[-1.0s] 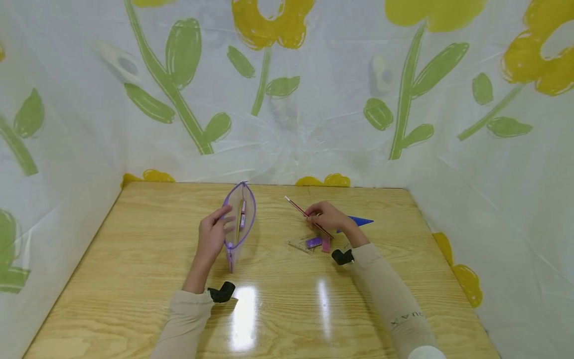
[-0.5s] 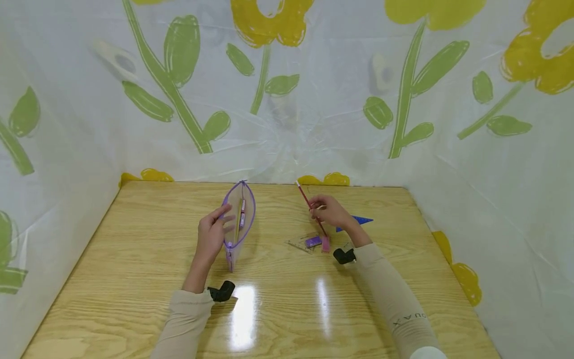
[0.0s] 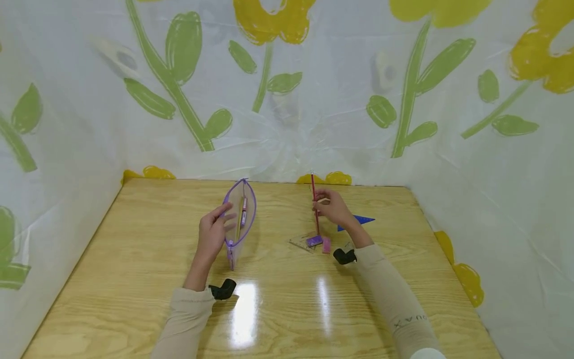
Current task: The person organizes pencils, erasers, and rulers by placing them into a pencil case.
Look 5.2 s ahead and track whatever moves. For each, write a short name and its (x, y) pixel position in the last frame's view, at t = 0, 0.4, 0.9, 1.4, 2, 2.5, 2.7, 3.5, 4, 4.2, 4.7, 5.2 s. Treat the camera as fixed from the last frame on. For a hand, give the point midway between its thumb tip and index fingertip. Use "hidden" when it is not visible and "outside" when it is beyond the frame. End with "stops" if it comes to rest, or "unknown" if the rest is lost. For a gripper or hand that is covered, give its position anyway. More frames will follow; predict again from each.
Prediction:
red pencil: (316, 206) (305, 204) (289, 205) (269, 197) (255, 194) (242, 206) (239, 210) (234, 220) stops
right hand: (312, 199) (302, 201) (286, 200) (266, 193) (251, 192) (239, 203) (236, 203) (232, 203) (232, 203) (233, 201) (247, 198) (269, 206)

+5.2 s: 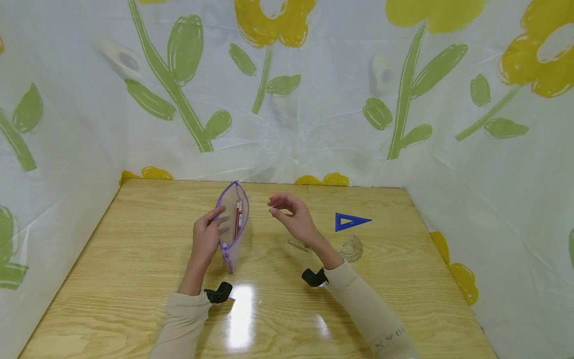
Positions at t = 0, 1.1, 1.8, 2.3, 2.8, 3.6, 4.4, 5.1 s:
purple eraser: (313, 240) (313, 240) (313, 240) (313, 238) (312, 239) (299, 225) (258, 210) (245, 222)
right hand: (268, 206) (301, 233) (308, 239) (310, 241) (311, 243) (299, 229) (258, 214) (244, 223)

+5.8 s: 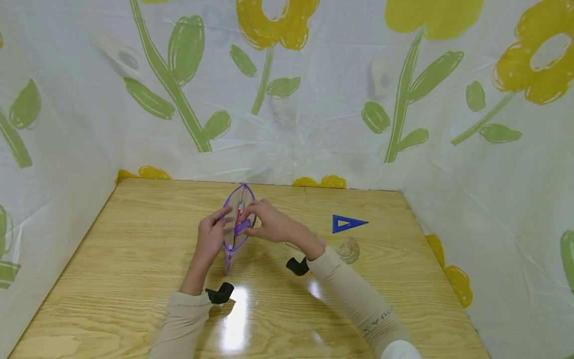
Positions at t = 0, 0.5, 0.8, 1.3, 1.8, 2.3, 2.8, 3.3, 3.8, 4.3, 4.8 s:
purple eraser: (242, 226) (240, 242) (237, 242) stops
right hand: (240, 229) (238, 231) (243, 221) (270, 224) (291, 237) (315, 242) (321, 246) (322, 248) (322, 249) (321, 250) (316, 244)

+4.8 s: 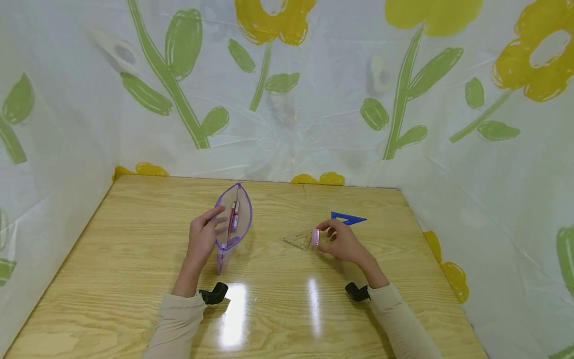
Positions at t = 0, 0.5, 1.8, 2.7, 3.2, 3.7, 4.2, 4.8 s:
pink eraser: (316, 237) (292, 225) (250, 213) (234, 231) stops
right hand: (315, 241) (291, 229) (248, 217) (264, 220) (280, 228) (297, 235) (299, 237) (297, 241)

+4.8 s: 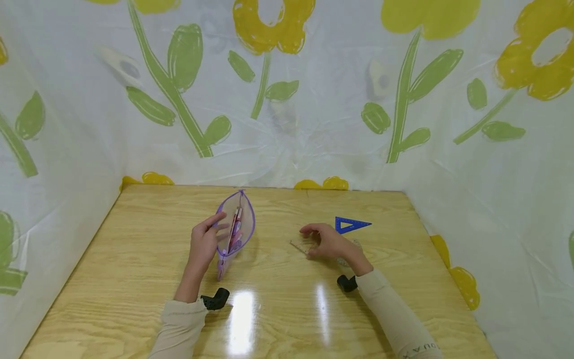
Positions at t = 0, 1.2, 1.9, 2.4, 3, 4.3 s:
clear triangle ruler: (304, 245) (312, 250) (310, 245) (296, 233) (272, 219) (238, 219)
right hand: (300, 246) (309, 245) (307, 237) (297, 225) (275, 212) (242, 208)

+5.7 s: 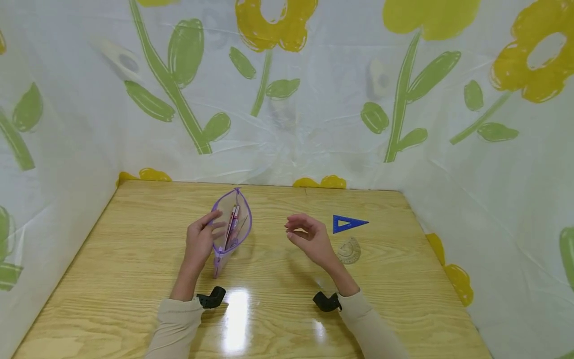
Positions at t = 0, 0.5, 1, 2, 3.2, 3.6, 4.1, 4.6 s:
clear protractor: (349, 251) (348, 252) (347, 252) (336, 246) (336, 245) (332, 244) (316, 241) (297, 231)
right hand: (286, 228) (331, 238) (353, 245) (336, 246) (329, 243) (326, 240) (311, 231) (293, 223)

